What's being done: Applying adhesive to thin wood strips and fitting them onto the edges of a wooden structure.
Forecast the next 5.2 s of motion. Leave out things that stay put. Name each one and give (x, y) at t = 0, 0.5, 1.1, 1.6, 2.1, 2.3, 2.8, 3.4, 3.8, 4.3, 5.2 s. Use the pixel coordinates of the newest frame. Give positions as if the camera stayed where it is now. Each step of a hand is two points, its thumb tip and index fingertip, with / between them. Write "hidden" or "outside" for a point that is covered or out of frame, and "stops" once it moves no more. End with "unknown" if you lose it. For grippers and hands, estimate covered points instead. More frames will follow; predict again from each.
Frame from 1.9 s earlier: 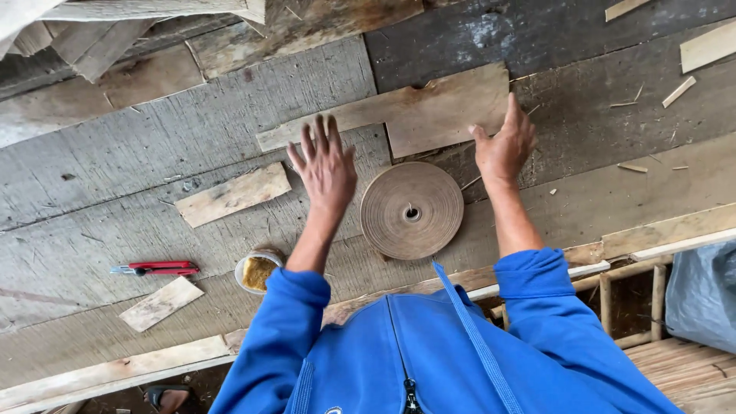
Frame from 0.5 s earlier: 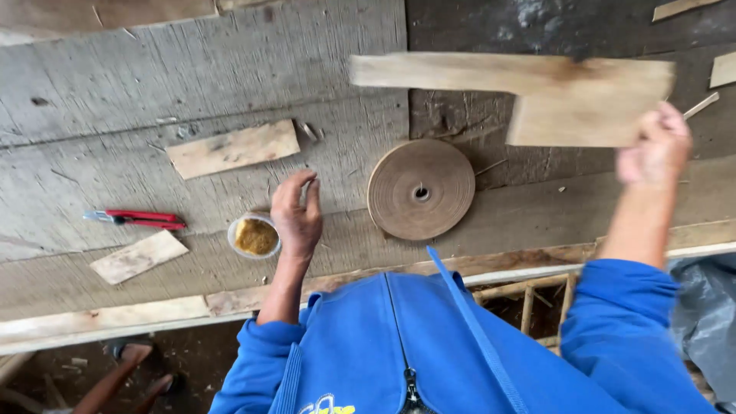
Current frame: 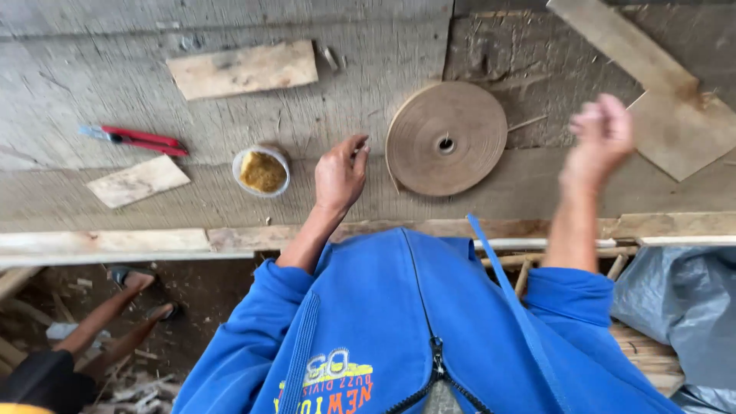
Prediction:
roll of brown paper tape: (446, 140) (457, 129) (463, 126) (456, 134) (438, 154) (426, 156) (399, 173) (439, 162) stops
red utility knife: (136, 139) (136, 139) (136, 139) (136, 139) (136, 139) (136, 139) (121, 125) (388, 161) (424, 199) (402, 204) (383, 191)
left hand: (367, 149)/(365, 137) (399, 178)/(385, 175) (370, 164)/(365, 164) (357, 165)/(357, 169) (338, 193)/(332, 190) (301, 214)/(295, 212) (292, 255)/(289, 253) (353, 201)/(343, 190) (383, 175)/(366, 170) (361, 177)/(363, 179) (354, 171)/(356, 180)
right hand: (595, 114)/(611, 99) (477, 177)/(480, 164) (476, 155)/(519, 148) (485, 137)/(502, 122) (358, 175)/(349, 161) (262, 177)/(248, 165) (141, 124)/(141, 122) (381, 180)/(385, 163) (420, 214)/(425, 201) (408, 218)/(408, 198) (399, 204)/(392, 186)

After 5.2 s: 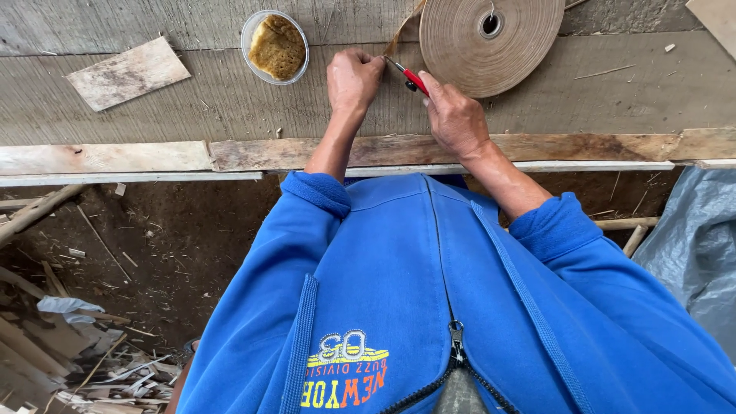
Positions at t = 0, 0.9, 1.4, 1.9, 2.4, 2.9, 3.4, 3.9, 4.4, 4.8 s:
red utility knife: (413, 79) (422, 86) (420, 91) (402, 85) (400, 87) (400, 87) (401, 88) (421, 86) stops
left hand: (379, 59)/(380, 71) (377, 61)/(380, 73) (370, 70)/(369, 77) (367, 68)/(368, 75) (366, 68)/(369, 75) (370, 68)/(363, 76) (363, 72)/(353, 80) (320, 74)/(324, 77) (309, 84)/(305, 82) (245, 88)/(231, 71)
right hand: (429, 101)/(424, 71) (438, 106)/(434, 80) (432, 111)/(429, 84) (416, 103)/(411, 77) (413, 106)/(411, 80) (412, 106)/(410, 80) (416, 108)/(413, 82) (370, 95)/(365, 91) (326, 75)/(326, 70) (285, 49)/(284, 44)

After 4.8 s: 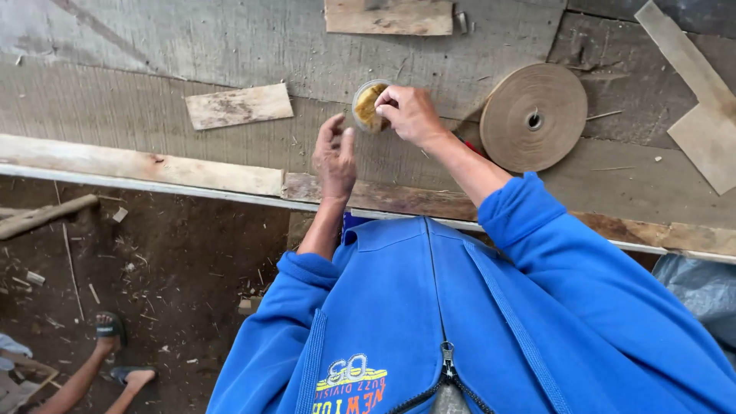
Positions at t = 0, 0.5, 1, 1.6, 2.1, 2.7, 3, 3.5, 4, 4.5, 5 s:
plastic cup with yellow sponge: (370, 106) (369, 106) (357, 105) (356, 102) (371, 103) stops
short piece of brown tape: hidden hidden hidden hidden (448, 69) (684, 39) outside outside hidden hidden hidden
left hand: (349, 129)/(343, 115) (377, 123)/(355, 90) (367, 124)/(343, 95) (364, 120)/(342, 86) (376, 102)/(352, 67) outside outside outside outside outside outside
right hand: (379, 109)/(379, 105) (379, 107)/(380, 106) (366, 113)/(365, 110) (363, 102)/(357, 109) (465, 72)/(464, 69) (683, 60)/(690, 53) outside outside outside outside outside

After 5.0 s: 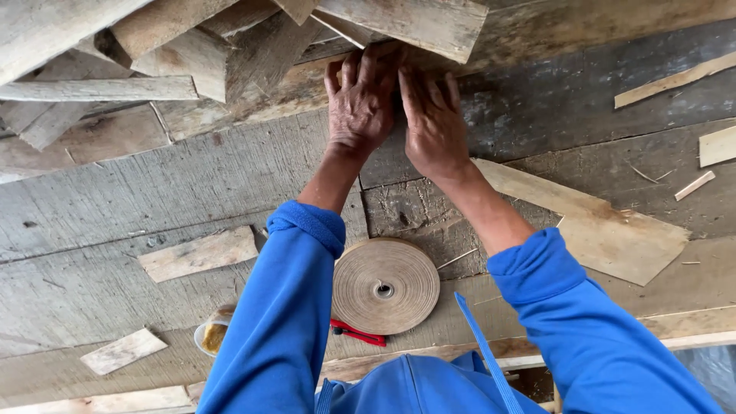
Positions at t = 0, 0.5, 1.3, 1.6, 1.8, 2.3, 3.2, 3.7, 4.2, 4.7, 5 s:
red utility knife: (358, 334) (358, 334) (358, 334) (358, 334) (358, 334) (358, 334) (341, 332) (340, 321) (337, 320) stops
right hand: (414, 104)/(403, 69) (405, 98)/(402, 65) (430, 148)/(419, 106) (462, 242)/(465, 220) (461, 291)/(456, 277) (388, 342)/(379, 316) (357, 352)/(353, 340) (356, 342)/(346, 327) (354, 332)/(343, 320) (354, 327)/(342, 315) (355, 326)/(343, 313)

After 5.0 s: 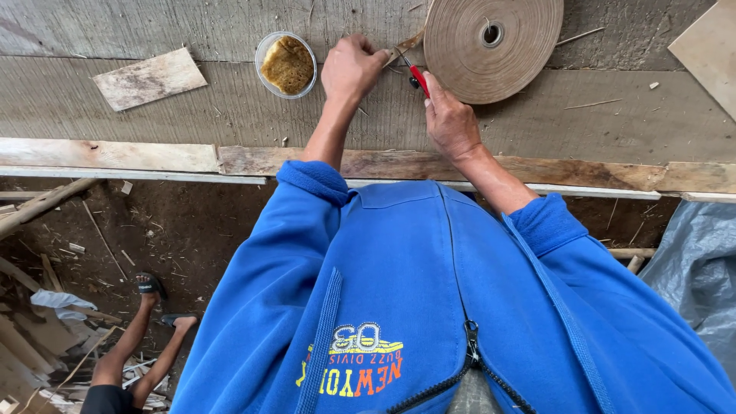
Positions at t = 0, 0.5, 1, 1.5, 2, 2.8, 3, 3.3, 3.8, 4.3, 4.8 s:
red utility knife: (416, 76) (417, 81) (429, 94) (435, 89) (423, 77) (419, 92) stops
plastic cup with yellow sponge: (286, 64) (286, 64) (286, 64) (286, 64) (286, 64) (286, 64) (286, 64) (286, 64) (286, 64) (354, 90) (617, 124)
short piece of brown tape: hidden hidden hidden hidden hidden (378, 83) (374, 90) (379, 97) (433, 100) (495, 150) (631, 149)
left hand: (385, 50)/(377, 60) (382, 52)/(383, 55) (390, 52)/(384, 57) (387, 59)/(386, 57) (388, 57)/(384, 66) (378, 85)/(376, 87) (367, 88)/(369, 85) (368, 99)/(366, 83) (276, 81)/(268, 79) (331, 102)/(336, 93) (591, 125)/(594, 110)
right hand: (429, 101)/(428, 72) (427, 107)/(428, 78) (439, 119)/(441, 92) (447, 115)/(445, 91) (436, 101)/(437, 77) (406, 100)/(401, 99) (387, 92)/(380, 109) (389, 93)/(390, 96) (455, 99)/(452, 101) (516, 150)/(514, 153) (650, 146)/(645, 150)

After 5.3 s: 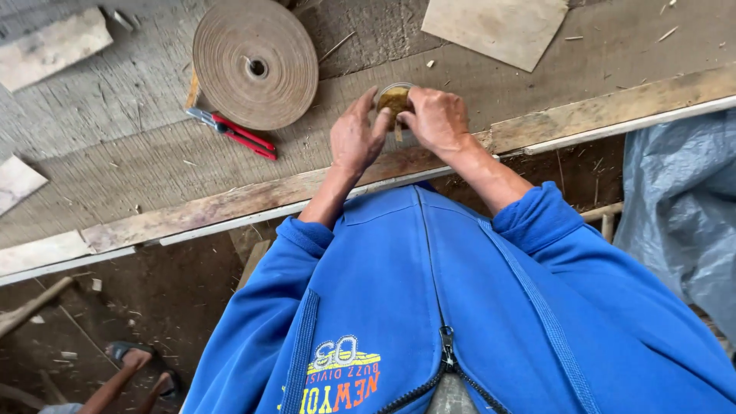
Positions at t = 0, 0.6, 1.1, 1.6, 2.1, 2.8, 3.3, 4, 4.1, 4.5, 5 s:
short piece of brown tape: (398, 130) hidden hidden hidden hidden (515, 119) (511, 118) (524, 93) (531, 88) (561, 80) (549, 86)
left hand: (387, 115)/(378, 93) (399, 127)/(383, 86) (395, 123)/(370, 87) (395, 126)/(372, 89) (403, 120)/(377, 93) (480, 137)/(483, 125) (481, 149)/(486, 136) (475, 142)/(475, 126) (480, 140)/(476, 123) (485, 135)/(478, 125) (496, 133)/(484, 131)
right hand: (404, 120)/(411, 113) (403, 109)/(412, 108) (398, 116)/(406, 111) (403, 112)/(409, 111) (455, 52)/(457, 58) (531, 113)/(534, 115) (529, 114)/(531, 111) (544, 93)/(545, 93) (549, 89)/(551, 88) (570, 85)/(575, 83) (563, 90)/(567, 86)

